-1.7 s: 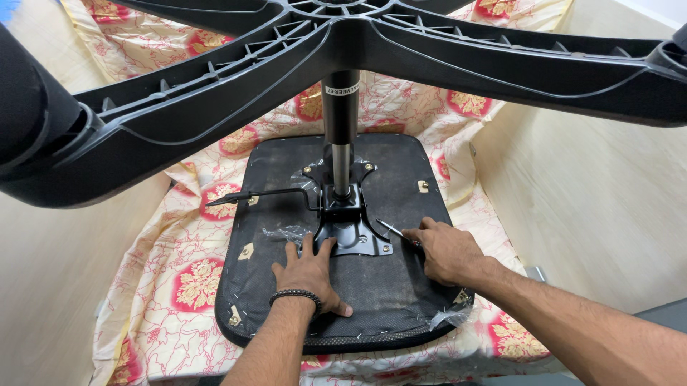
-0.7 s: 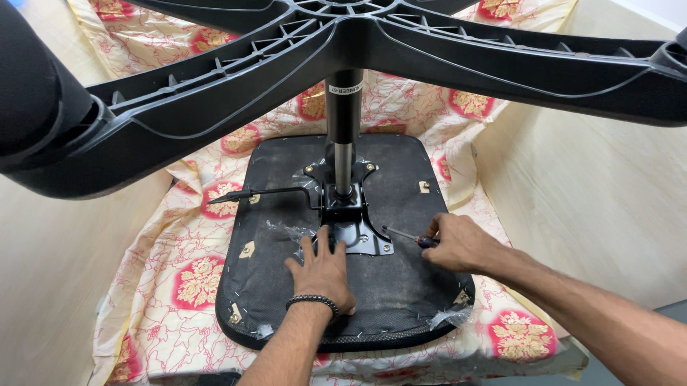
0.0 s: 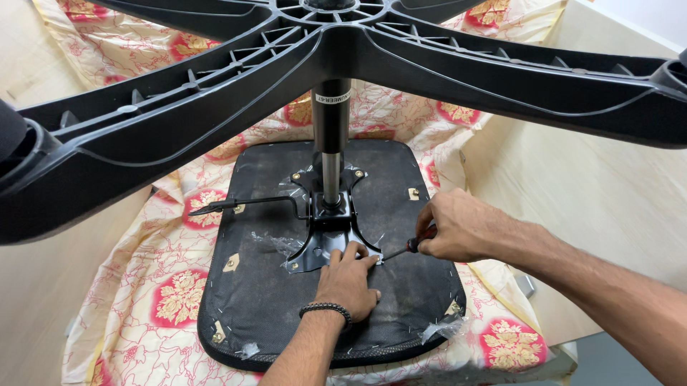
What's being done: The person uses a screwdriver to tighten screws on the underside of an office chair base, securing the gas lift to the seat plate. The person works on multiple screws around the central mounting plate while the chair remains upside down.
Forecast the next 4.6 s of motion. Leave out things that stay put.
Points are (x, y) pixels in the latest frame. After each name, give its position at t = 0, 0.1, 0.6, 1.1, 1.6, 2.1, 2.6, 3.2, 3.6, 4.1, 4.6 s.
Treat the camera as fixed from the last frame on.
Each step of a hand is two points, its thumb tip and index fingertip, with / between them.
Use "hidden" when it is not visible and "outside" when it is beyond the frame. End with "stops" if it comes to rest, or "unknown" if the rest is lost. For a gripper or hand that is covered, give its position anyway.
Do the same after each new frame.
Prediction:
screwdriver with red and black handle: (410, 247) (410, 245) (404, 243) (396, 235) (390, 231) (390, 230) (393, 229) (392, 227) (391, 228) (389, 224) (388, 220)
left hand: (378, 296)/(375, 257) (378, 295)/(375, 258) (367, 290)/(378, 261) (355, 287)/(376, 260) (354, 280)/(377, 257) (390, 246)/(391, 247) (390, 245)/(392, 243) (395, 242)/(389, 236) (402, 245)/(387, 230) (405, 242)/(389, 226) (407, 229)/(394, 220)
right hand: (430, 245)/(426, 237) (429, 243)/(424, 236) (416, 238)/(417, 233) (411, 228)/(404, 224) (398, 236)/(408, 223) (396, 245)/(401, 223) (393, 217)/(420, 212) (378, 210)/(408, 201) (396, 215)/(405, 207) (385, 211)/(409, 203) (383, 203)/(406, 200)

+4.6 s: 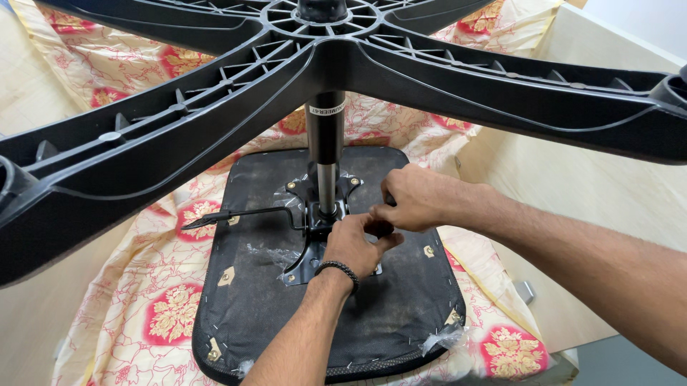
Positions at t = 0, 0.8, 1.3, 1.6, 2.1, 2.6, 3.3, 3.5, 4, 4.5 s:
right hand: (377, 212)/(401, 207) (386, 218)/(399, 208) (386, 218)/(398, 206) (391, 217)/(401, 203) (389, 218)/(405, 209) (388, 214)/(407, 210) (388, 215)/(402, 203) (386, 216)/(415, 212) (387, 217)/(403, 196) (382, 214)/(403, 194)

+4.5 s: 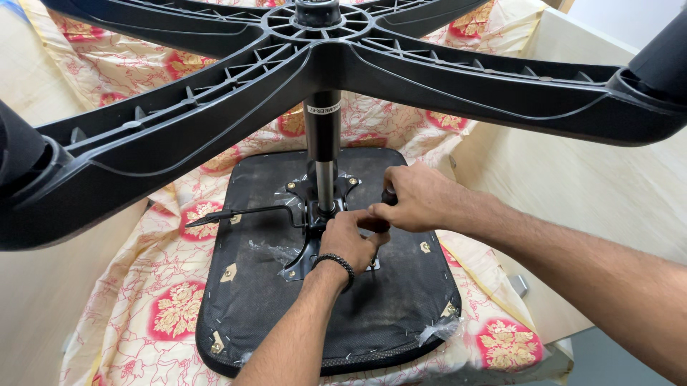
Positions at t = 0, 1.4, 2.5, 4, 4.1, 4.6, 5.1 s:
right hand: (377, 210)/(398, 191) (387, 217)/(389, 204) (381, 214)/(386, 194) (390, 217)/(388, 203) (383, 211)/(385, 192) (395, 213)/(392, 200) (394, 212)/(392, 196)

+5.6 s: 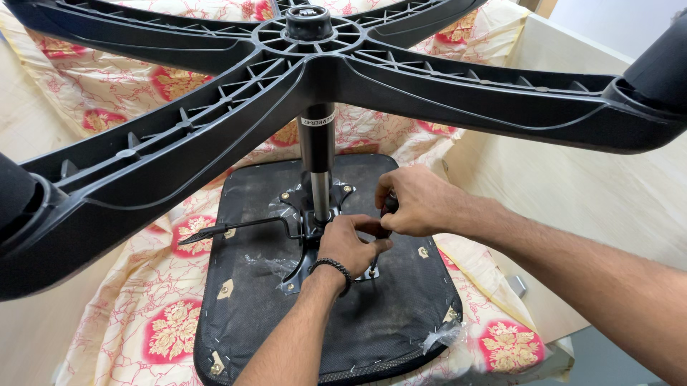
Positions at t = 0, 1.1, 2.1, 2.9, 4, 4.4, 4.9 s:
right hand: (393, 221)/(390, 207) (383, 219)/(390, 200) (379, 217)/(383, 196) (381, 212)/(381, 194) stops

